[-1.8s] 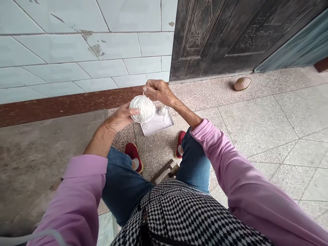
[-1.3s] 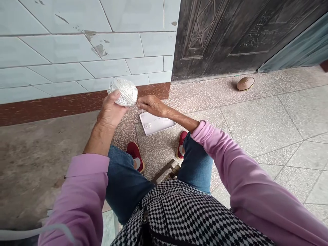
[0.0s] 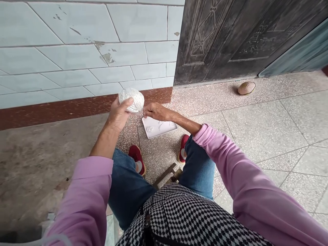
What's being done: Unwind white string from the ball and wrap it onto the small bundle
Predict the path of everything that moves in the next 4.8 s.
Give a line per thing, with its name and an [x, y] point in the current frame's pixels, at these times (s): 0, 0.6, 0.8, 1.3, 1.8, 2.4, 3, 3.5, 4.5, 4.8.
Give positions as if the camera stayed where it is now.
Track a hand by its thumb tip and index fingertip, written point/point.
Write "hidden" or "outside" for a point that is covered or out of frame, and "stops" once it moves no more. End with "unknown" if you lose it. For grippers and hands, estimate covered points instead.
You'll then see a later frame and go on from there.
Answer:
large ball of white string: [132, 100] [146, 115] [146, 118] [132, 110] [124, 111] [135, 111] [124, 115] [129, 122] [148, 120] [140, 104]
left hand: [135, 99]/[131, 92] [151, 116]/[150, 108] [152, 120]/[150, 112] [142, 114]/[132, 104] [140, 117]/[127, 108] [142, 119]/[134, 106] [130, 125]/[124, 111] [135, 126]/[131, 115] [150, 125]/[154, 113] [142, 107]/[143, 98]
right hand: [144, 114]/[147, 119] [147, 102]/[154, 105] [146, 106]/[154, 108] [148, 106]/[157, 109] unknown

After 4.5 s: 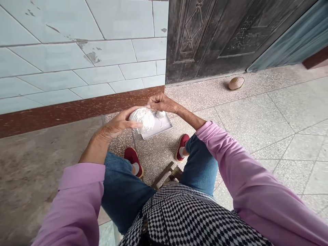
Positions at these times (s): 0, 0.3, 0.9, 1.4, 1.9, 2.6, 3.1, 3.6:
large ball of white string: [141, 120] [131, 105] [138, 112] [134, 108] [83, 92] [43, 114] hidden hidden
small loose white string bundle: [145, 130] [145, 130] [145, 130] [145, 130] [145, 130] [156, 130] [165, 125] [180, 134]
left hand: [144, 125]/[147, 113] [134, 108]/[134, 98] [145, 114]/[139, 105] [140, 112]/[144, 99] [77, 93]/[87, 91] [35, 107]/[45, 107] unknown
right hand: [144, 107]/[150, 109] [141, 110]/[145, 114] [145, 106]/[150, 110] [142, 105]/[149, 110] [157, 118]/[154, 117] [189, 99]/[192, 101] [208, 97]/[216, 100] [199, 97]/[197, 97]

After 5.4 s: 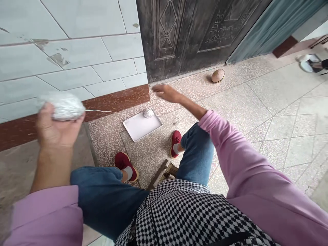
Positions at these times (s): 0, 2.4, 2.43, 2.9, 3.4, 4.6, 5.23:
large ball of white string: [63, 107] [55, 97] [58, 97] [65, 94] [55, 94] [68, 94] [86, 100]
left hand: [63, 105]/[58, 105] [31, 95]/[50, 99] [34, 95]/[53, 98] [41, 91]/[64, 93] [27, 92]/[54, 93] [51, 89]/[66, 89] [90, 95]/[81, 94]
right hand: [145, 90]/[152, 97] [139, 113]/[138, 118] [136, 111]/[134, 116] [114, 117]/[113, 111] [102, 110]/[114, 111] [110, 108]/[136, 113] [112, 131]/[118, 135]

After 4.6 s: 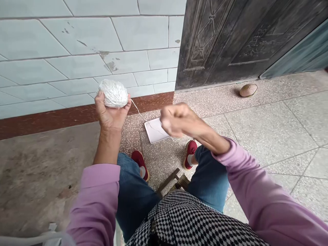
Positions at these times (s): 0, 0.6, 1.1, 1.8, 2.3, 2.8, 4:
large ball of white string: [113, 94] [124, 100] [151, 112] [148, 109] [139, 104] hidden [104, 97]
left hand: [104, 89]/[112, 89] [129, 96]/[121, 94] [148, 105]/[151, 107] [153, 108]/[148, 101] [137, 97]/[138, 99] unknown
right hand: [147, 112]/[166, 119] [139, 130]/[143, 135] [151, 92]/[161, 99] [154, 98]/[155, 103] [148, 112]/[149, 116] [155, 105]/[160, 108] [146, 140]/[149, 146]

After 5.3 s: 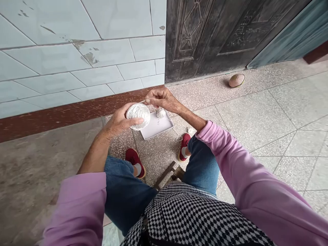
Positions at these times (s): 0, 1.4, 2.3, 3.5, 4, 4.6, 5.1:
large ball of white string: [138, 116] [136, 111] [132, 104] [59, 103] [102, 89] [93, 89] [91, 91]
left hand: [144, 119]/[140, 107] [141, 110]/[135, 101] [136, 101]/[140, 90] [40, 99]/[48, 94] [88, 85]/[92, 81] [74, 85]/[86, 83] [71, 84]/[85, 84]
right hand: [138, 99]/[148, 103] [138, 99]/[148, 103] [135, 99]/[145, 104] [179, 98]/[174, 100] [129, 116]/[126, 112] [133, 95]/[137, 96] [134, 107]/[140, 110]

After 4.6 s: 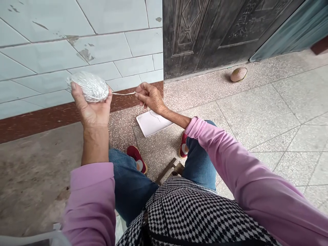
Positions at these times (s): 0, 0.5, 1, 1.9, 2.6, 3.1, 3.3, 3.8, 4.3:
large ball of white string: [89, 87] [88, 89] [106, 93] [121, 105] [61, 112] [119, 101] [120, 98] [106, 94] [126, 102]
left hand: [69, 83]/[82, 80] [66, 82]/[81, 82] [89, 88]/[106, 85] [117, 108]/[122, 84] [34, 110]/[57, 89] [117, 98]/[118, 87] [118, 93]/[120, 88] [94, 85]/[105, 90] [136, 101]/[122, 94]
right hand: [131, 92]/[135, 93] [132, 104]/[139, 107] [133, 86]/[141, 92] [132, 98]/[141, 102] [201, 91]/[202, 97] [142, 98]/[135, 93] [132, 100]/[135, 104] [141, 118]/[143, 123] [133, 95]/[137, 102]

